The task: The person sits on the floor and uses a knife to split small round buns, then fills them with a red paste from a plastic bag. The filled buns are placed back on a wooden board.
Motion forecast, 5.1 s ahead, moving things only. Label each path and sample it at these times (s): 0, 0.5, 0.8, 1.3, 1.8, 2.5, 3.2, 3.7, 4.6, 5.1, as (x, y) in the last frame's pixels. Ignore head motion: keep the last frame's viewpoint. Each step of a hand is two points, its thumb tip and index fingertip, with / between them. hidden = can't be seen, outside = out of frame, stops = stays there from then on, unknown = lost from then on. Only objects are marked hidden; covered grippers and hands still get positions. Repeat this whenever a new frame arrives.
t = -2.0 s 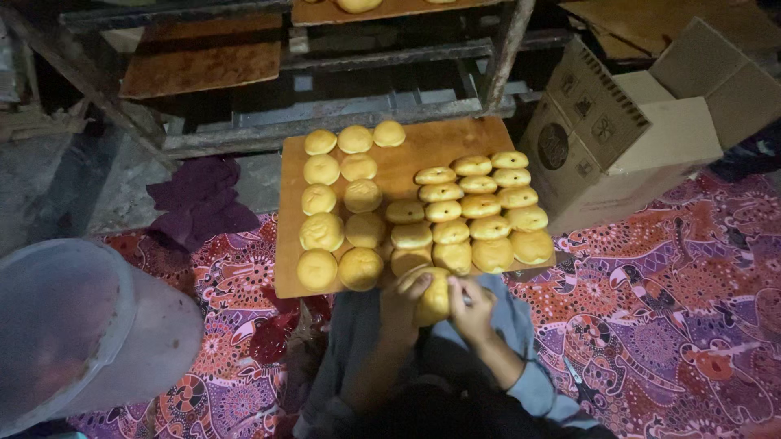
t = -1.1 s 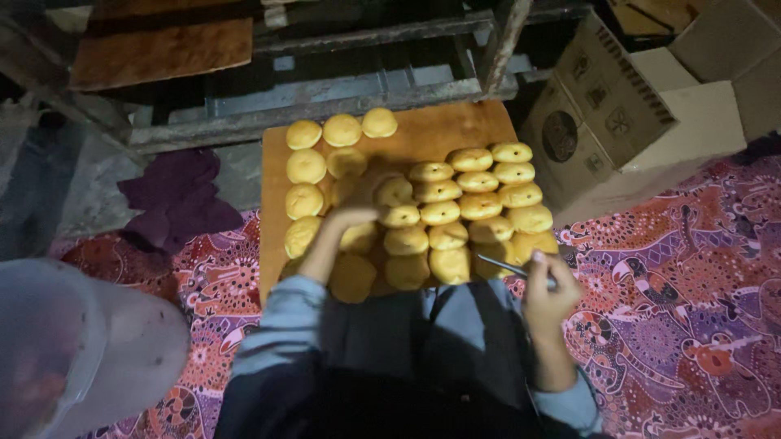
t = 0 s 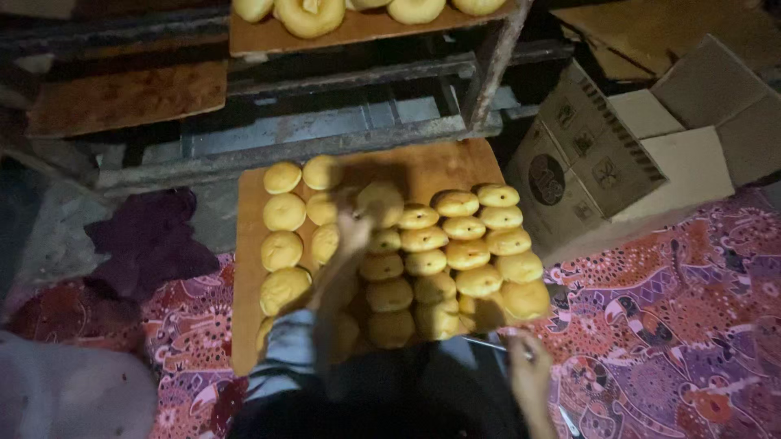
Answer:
small metal knife: (493, 345) (423, 362) (449, 389) (451, 390) (458, 375) (468, 343) (518, 377) (435, 413) outside outside
round golden bun: (379, 204) (378, 345) (412, 376) (416, 399) (415, 389) (387, 283) (378, 218) stops
round golden bun: (342, 334) (342, 334) (342, 334) (342, 334) (342, 334) (342, 334) (342, 334) (356, 352) (446, 420) outside
left hand: (376, 202)/(366, 190) (365, 342)/(357, 310) (423, 372)/(420, 343) (417, 377)/(416, 345) (407, 372)/(412, 354) (391, 291)/(380, 256) (335, 274)/(333, 267) (367, 362)/(345, 334) (447, 406)/(453, 378) outside
right hand: (511, 334)/(504, 335) (434, 369)/(436, 366) (433, 371)/(441, 377) (434, 370)/(439, 379) (436, 356)/(437, 371) (490, 328)/(486, 329) (541, 367)/(533, 366) (442, 391)/(450, 403) (465, 415)/(471, 419) outside

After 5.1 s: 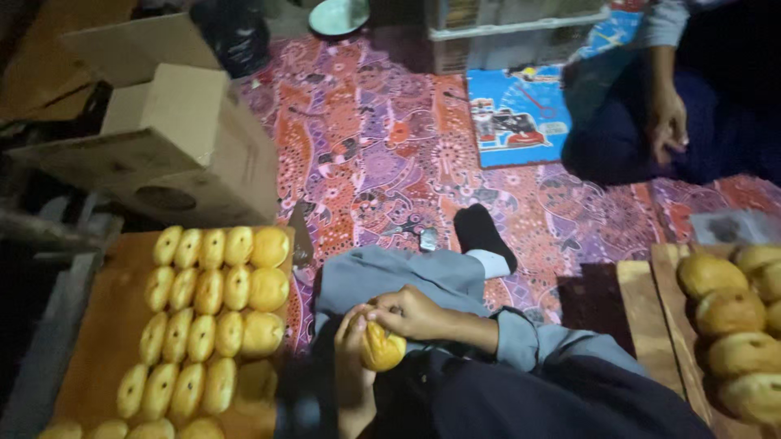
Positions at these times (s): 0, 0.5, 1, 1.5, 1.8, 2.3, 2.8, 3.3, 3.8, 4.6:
small metal knife: (393, 310) (344, 318) (315, 323) (284, 327) (329, 302) (294, 357) (251, 392) (277, 379) (276, 360) (265, 380)
round golden bun: (382, 343) (339, 355) outside outside outside outside stops
round golden bun: (186, 429) (186, 429) (186, 429) (186, 429) (186, 429) outside outside (259, 424) (257, 418) (254, 434)
left hand: (357, 318)/(371, 307) (312, 347)/(318, 331) outside/(257, 432) outside outside/(221, 427) (171, 436)/outside outside (244, 422)/(232, 408) (271, 405)/(242, 399) (265, 412)/(246, 410)
right hand: (371, 317)/(382, 323) (326, 325)/(341, 331) (252, 420)/(267, 415) (269, 309)/(277, 311) (317, 285)/(328, 288) (285, 344)/(291, 342) (253, 378)/(259, 373) (256, 377)/(275, 376) (256, 375)/(276, 371) (243, 393)/(265, 381)

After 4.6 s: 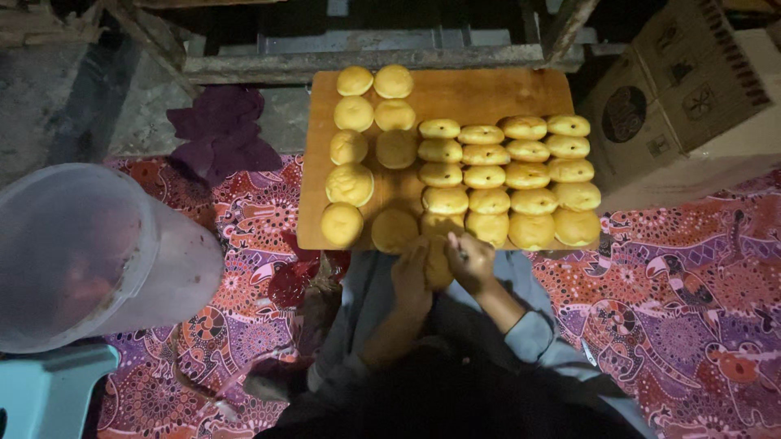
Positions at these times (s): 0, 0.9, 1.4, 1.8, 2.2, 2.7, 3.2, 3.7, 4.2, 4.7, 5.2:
small metal knife: (461, 252) (558, 283) (502, 275) (462, 249) (478, 251) (498, 254) (504, 259) (482, 263) (486, 244) (551, 284) (535, 289)
round golden bun: (436, 261) (405, 202) stops
round golden bun: (395, 149) (403, 152) (406, 175) (418, 241) (447, 264) (465, 261) (468, 264) (459, 278) (429, 219) (407, 184) (402, 180)
left hand: (431, 255)/(431, 239) (388, 151)/(387, 136) (395, 168)/(393, 156) (400, 229)/(411, 209) (450, 256)/(453, 235) (450, 245)/(451, 235) (463, 248)/(464, 233) (463, 267)/(447, 242) (424, 235)/(428, 198) (405, 195)/(407, 163) (408, 209)/(384, 174)
right hand: (450, 236)/(459, 251) (583, 267)/(575, 286) (516, 267)/(515, 267) (471, 251)/(479, 251) (477, 251)/(479, 259) (501, 234)/(505, 246) (494, 239)/(494, 251) (470, 246)/(478, 259) (509, 228)/(508, 233) (579, 270)/(568, 283) (557, 275)/(552, 282)

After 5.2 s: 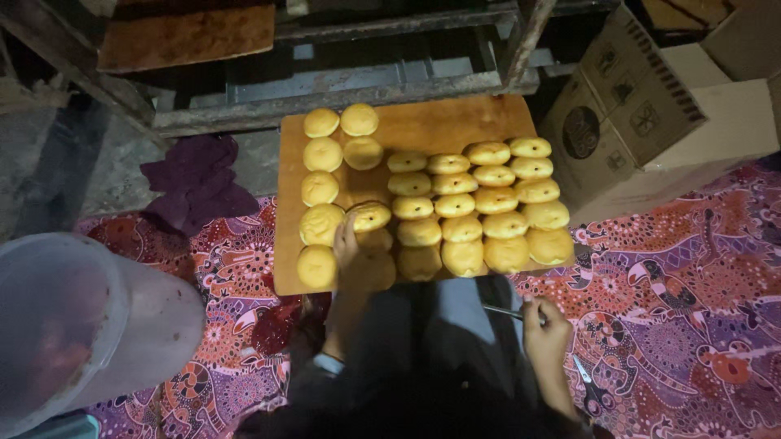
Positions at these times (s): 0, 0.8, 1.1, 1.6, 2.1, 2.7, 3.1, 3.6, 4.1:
small metal knife: (510, 313) (512, 324) (505, 322) (429, 288) (448, 297) (448, 305) (448, 310) (463, 321) hidden
round golden bun: (362, 152) (364, 154) (372, 155) (393, 251) (403, 282) (413, 314) (421, 312) (423, 342) (413, 292)
left hand: (379, 244)/(351, 212) (355, 150)/(342, 140) (349, 134)/(366, 137) (384, 250)/(380, 230) (383, 260)/(382, 245) (404, 287)/(410, 273) (407, 286)/(415, 276) (426, 309)/(434, 299) (424, 302)/(411, 270)
right hand: (530, 297)/(526, 304) (535, 312)/(529, 321) (526, 312)/(524, 313) (444, 296)/(444, 287) (461, 299)/(464, 300) (443, 307)/(440, 300) (463, 292)/(461, 304) (442, 306)/(437, 311) (431, 274)/(436, 286)

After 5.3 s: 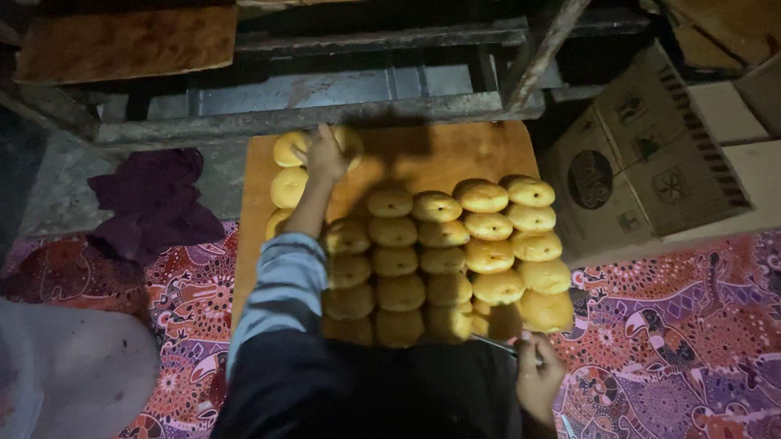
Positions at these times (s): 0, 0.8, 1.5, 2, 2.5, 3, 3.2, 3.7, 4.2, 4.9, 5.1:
small metal knife: (500, 346) (429, 372) (448, 406) (458, 399) (455, 384) (440, 366) (538, 376) (565, 407) (540, 397) (506, 399) (501, 399)
round golden bun: (344, 148) (368, 381) outside (415, 433) (419, 413) (393, 371) (342, 264) (345, 207) (352, 204) (344, 220) (344, 220)
left hand: (353, 151)/(328, 130) (356, 339)/(357, 305) (414, 379)/(425, 355) (409, 378)/(416, 359) (413, 365)/(418, 350) (417, 376)/(404, 325) (353, 277)/(347, 234) (357, 204)/(369, 199) (338, 205)/(343, 193) (391, 343)/(358, 311) (386, 335)/(364, 306)
right hand: (527, 337)/(518, 343) (447, 378)/(450, 377) (460, 382)/(458, 390) (448, 377)/(449, 382) (443, 362)/(448, 373) (464, 355)/(461, 351) (580, 369)/(565, 366) (597, 401)/(585, 405) (567, 387)/(557, 397) (529, 387)/(523, 393) (523, 388)/(518, 395)

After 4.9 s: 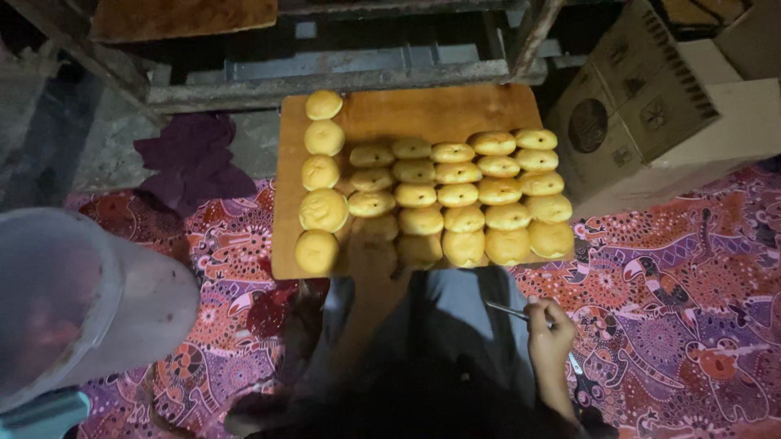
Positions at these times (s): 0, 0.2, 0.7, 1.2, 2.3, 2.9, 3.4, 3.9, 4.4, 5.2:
small metal knife: (512, 312) (508, 312) (496, 314) (430, 305) hidden (453, 295) (422, 276) (498, 294) (495, 303) (430, 275)
round golden bun: (316, 251) (316, 251) (308, 252) (336, 269) (397, 301) (412, 307) (389, 289) (325, 259) (323, 250) (323, 250)
wrinkled golden bun: (323, 211) (323, 211) (323, 211) (323, 211) (323, 211) (323, 211) (323, 211) (323, 211) (322, 210) (377, 265)
left hand: (410, 262)/(383, 229) (405, 259)/(387, 228) (346, 258)/(334, 242) (338, 265)/(322, 258) (399, 291)/(399, 272) (412, 290)/(415, 274) (402, 311)/(382, 268) (331, 276)/(326, 239) (316, 216)/(302, 213) (358, 249)/(368, 229)
right hand: (533, 300)/(527, 307) (527, 301)/(522, 307) (514, 302)/(511, 312) (449, 311)/(444, 303) (427, 278)/(432, 289) (437, 285)/(440, 299) (406, 277)/(409, 276) (519, 277)/(514, 287) (513, 289)/(510, 295) (445, 276)/(446, 275)

